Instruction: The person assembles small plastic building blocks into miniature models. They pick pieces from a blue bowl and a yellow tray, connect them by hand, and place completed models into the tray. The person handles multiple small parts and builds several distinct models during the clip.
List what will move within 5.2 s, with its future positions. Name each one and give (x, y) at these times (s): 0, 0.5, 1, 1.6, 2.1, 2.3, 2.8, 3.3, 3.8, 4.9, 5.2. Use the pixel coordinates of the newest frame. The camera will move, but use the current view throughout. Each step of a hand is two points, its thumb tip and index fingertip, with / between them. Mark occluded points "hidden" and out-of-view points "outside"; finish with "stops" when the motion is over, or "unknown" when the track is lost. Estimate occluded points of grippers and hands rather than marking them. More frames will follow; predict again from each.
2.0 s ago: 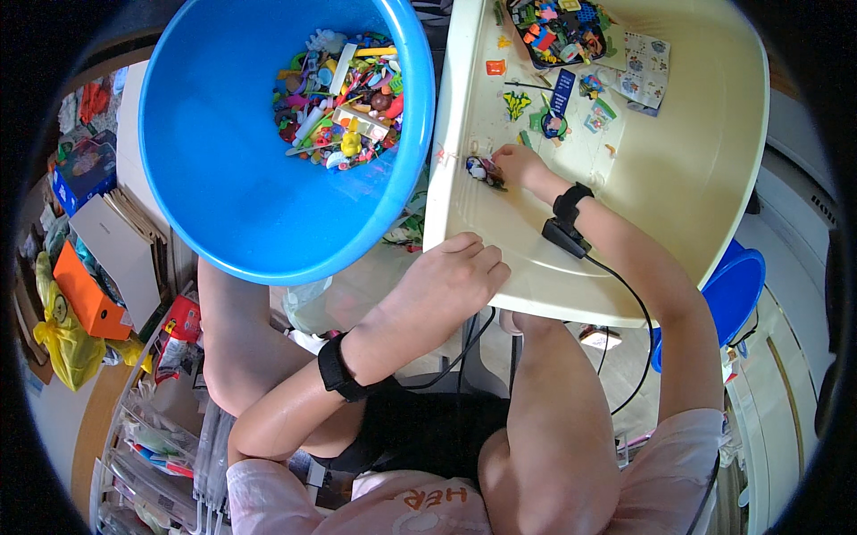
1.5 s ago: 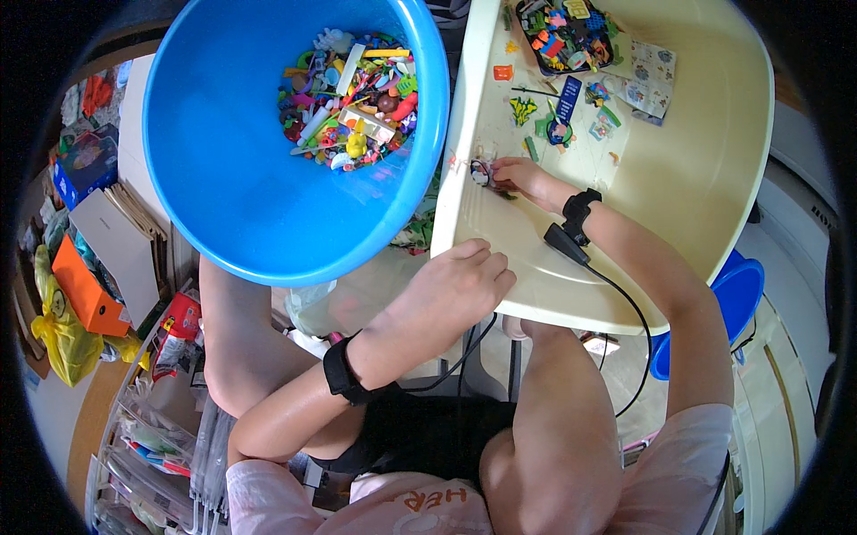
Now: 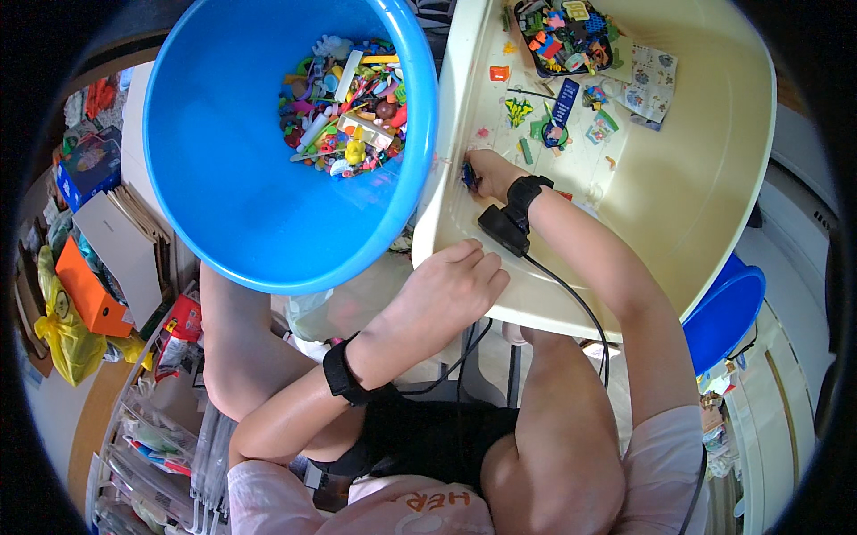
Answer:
pale yellow plastic tub: (605, 163) (605, 165) (605, 156) (626, 149) (616, 158) stops
handful of small toy parts with black loop: (470, 175) (474, 176) (494, 173) (599, 265) (428, 413) (403, 383) (412, 351) (425, 327) (429, 328) (426, 336) (421, 344)
flat dark blue plastic piece: hidden hidden hidden (589, 262) (416, 409) (392, 379) (401, 349) (413, 323) (415, 322) (392, 361) (382, 373)
small green plastic piece: hidden hidden hidden (585, 247) (407, 402) (383, 371) (395, 339) (408, 315) (411, 313) (405, 328) (402, 333)
left hand: (464, 298)/(489, 279) (470, 294)/(488, 277) (470, 290)/(487, 277) (465, 350)/(476, 328) (362, 466)/(342, 467) (360, 436)/(333, 430) (357, 385)/(348, 378) (380, 360)/(374, 348) (397, 364)/(392, 349) (384, 377)/(388, 355) (373, 387)/(384, 371)
right hand: (459, 160)/(452, 165) (466, 163)/(461, 168) (491, 153)/(475, 171) (605, 220)/(560, 228) (427, 401)/(372, 382) (401, 369)/(354, 349) (415, 328)/(367, 326) (425, 306)/(385, 303) (422, 308)/(384, 302) (421, 315)/(378, 305) (415, 322)/(371, 316)

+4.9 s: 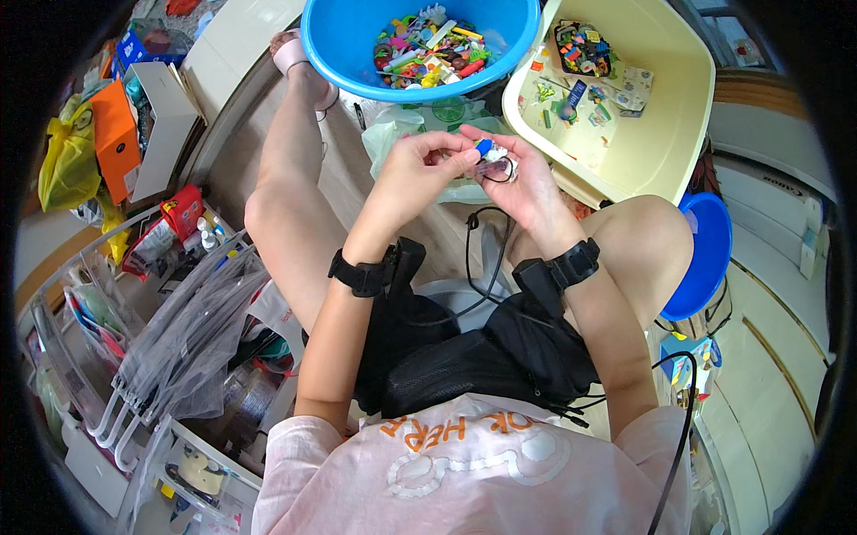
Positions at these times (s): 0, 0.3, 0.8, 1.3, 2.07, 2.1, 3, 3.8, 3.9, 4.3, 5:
flat dark blue plastic piece: (483, 147) (472, 157) hidden hidden hidden hidden hidden (431, 159) (431, 158) hidden hidden
small green plastic piece: (483, 149) (483, 148) (482, 147) (481, 151) (482, 155) (482, 155) (464, 141) (471, 154) (469, 154) hidden hidden
left hand: (476, 156)/(474, 153) (463, 163)/(466, 167) (454, 152)/(452, 133) (480, 159)/(483, 142) (481, 165)/(473, 147) (481, 165)/(474, 148) (467, 151)/(462, 139) (466, 160)/(456, 150) (460, 159)/(449, 152) (405, 69)/(400, 64) (468, 149)/(465, 142)

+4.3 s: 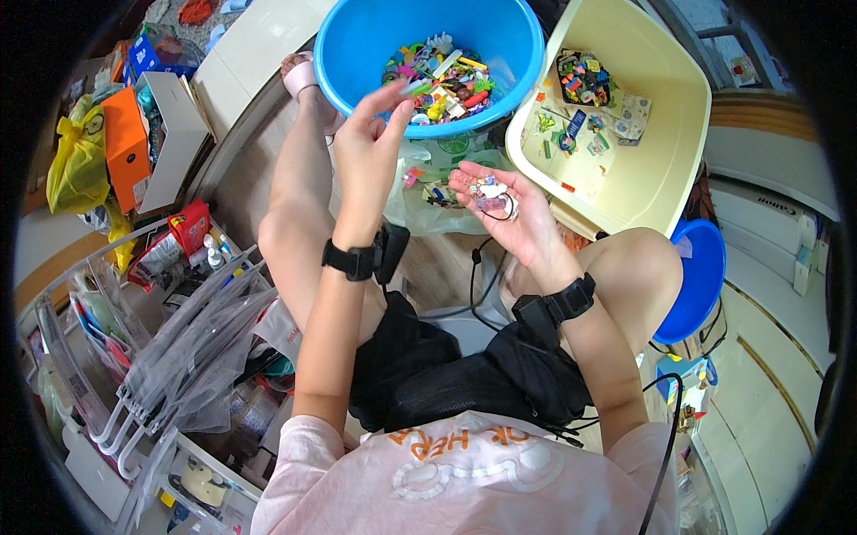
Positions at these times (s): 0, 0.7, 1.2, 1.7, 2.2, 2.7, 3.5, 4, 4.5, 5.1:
tiny pale yellow piece: hidden hidden hidden hidden hidden hidden (467, 178) (435, 88) hidden hidden
left hand: (416, 108)/(411, 103) (472, 187)/(471, 180) (472, 187)/(469, 179) (469, 190)/(469, 180) (465, 201)/(464, 189) (466, 202)/(463, 193) (464, 186)/(463, 171) (433, 95)/(424, 96) (477, 174)/(486, 160) (483, 184)/(488, 167)
right hand: (496, 171)/(461, 166) (500, 174)/(469, 169) (499, 172)/(468, 168) (497, 172)/(460, 167) (495, 170)/(456, 163) (493, 169)/(455, 164) (495, 167)/(460, 161) (496, 166)/(454, 160) (507, 159)/(480, 152) (510, 163)/(489, 159)

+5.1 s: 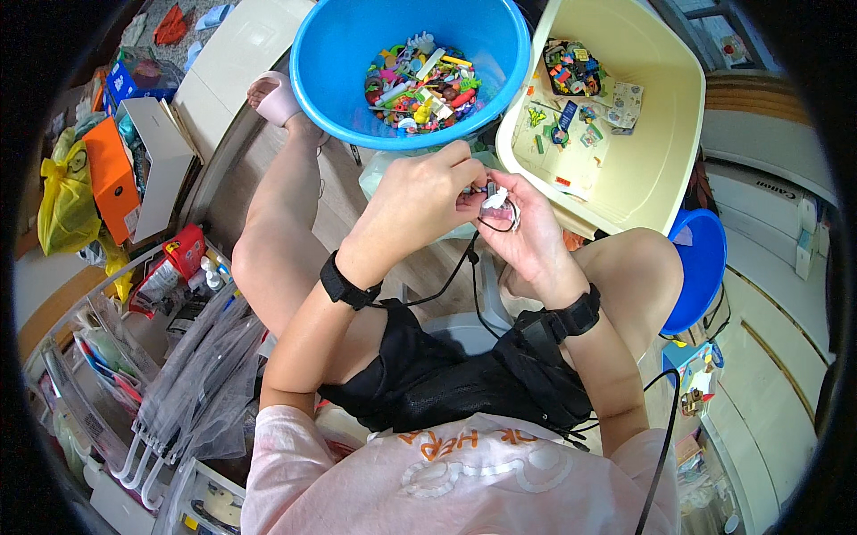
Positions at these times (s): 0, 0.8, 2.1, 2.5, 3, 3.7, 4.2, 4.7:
tiny light blue piece: hidden hidden (465, 164) (473, 175) (484, 191) (476, 193) (424, 86) hidden
left hand: (475, 198)/(478, 181) (471, 197)/(473, 185) (460, 174)/(455, 164) (484, 213)/(483, 197) (480, 199)/(476, 189) (467, 203)/(468, 190) (419, 95)/(416, 88) (434, 125)/(446, 116)
right hand: (501, 172)/(480, 170) (493, 170)/(470, 169) (498, 168)/(461, 166) (497, 166)/(459, 158) (502, 164)/(463, 154) (499, 162)/(456, 154) stops

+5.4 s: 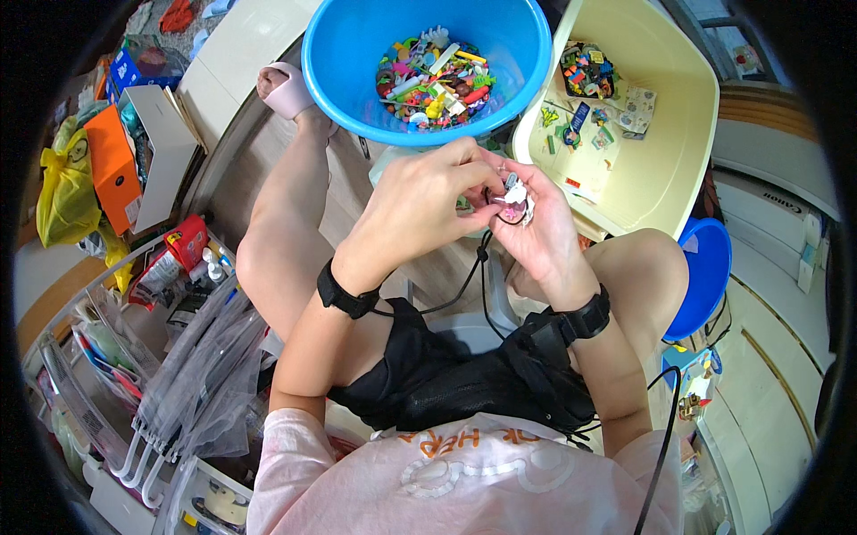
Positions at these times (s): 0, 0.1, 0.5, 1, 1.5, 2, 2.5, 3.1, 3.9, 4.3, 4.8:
clear plastic cap: (498, 201) (497, 202) (490, 206) (496, 205) (483, 198) (483, 201) (494, 198) (488, 193) (452, 201) (457, 205) (460, 203)
translucent pink toy lipstick piece: (512, 213) (512, 214) (516, 210) (512, 199) (503, 197) (504, 200) (511, 202) (510, 194) stops
left hand: (490, 210)/(494, 191) (490, 212)/(493, 193) (471, 220)/(474, 195) (485, 219)/(503, 192) (484, 214)/(501, 188) (480, 213)/(489, 188) (491, 206)/(506, 190) (484, 212)/(485, 185) (447, 217)/(456, 198) (454, 225)/(455, 204) (462, 217)/(474, 201)

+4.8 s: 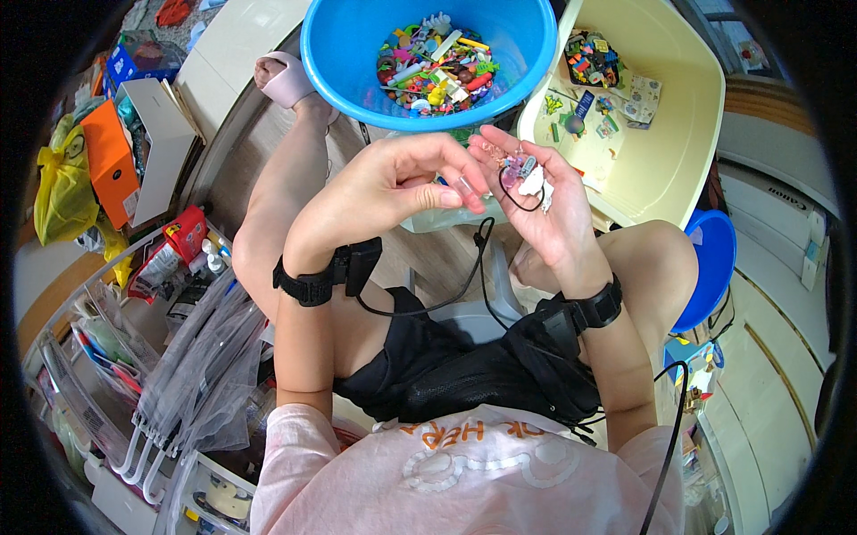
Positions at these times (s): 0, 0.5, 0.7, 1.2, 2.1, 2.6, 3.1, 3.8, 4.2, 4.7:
handful of small toy parts with black loop: (526, 179) (525, 179) (526, 178) (525, 182) (531, 185) (526, 186) (523, 186) (521, 187) (523, 193) (526, 206)
translucent pink toy lipstick piece: (512, 174) (511, 174) (513, 173) (508, 169) (508, 185) (497, 177) (492, 175) hidden hidden hidden
small gray building piece: (528, 167) (527, 167) (528, 166) (523, 166) (523, 167) (522, 168) (518, 172) (516, 173) (519, 176) (516, 190)
left hand: (467, 202)/(479, 185) (472, 210)/(477, 187) (459, 213)/(467, 185) (503, 181)/(490, 164) (499, 191)/(508, 183) (495, 186)/(500, 174) (488, 199)/(486, 173) (476, 144)/(480, 123) (516, 186)/(517, 163) (512, 195)/(508, 177)
right hand: (531, 143)/(483, 132) (532, 143)/(483, 133) (532, 143)/(484, 133) (529, 145)/(481, 133) (531, 142)/(483, 131) (530, 144)/(483, 134) (526, 141)/(473, 137) (525, 146)/(479, 137) (523, 151)/(490, 146) (520, 148)/(489, 149)

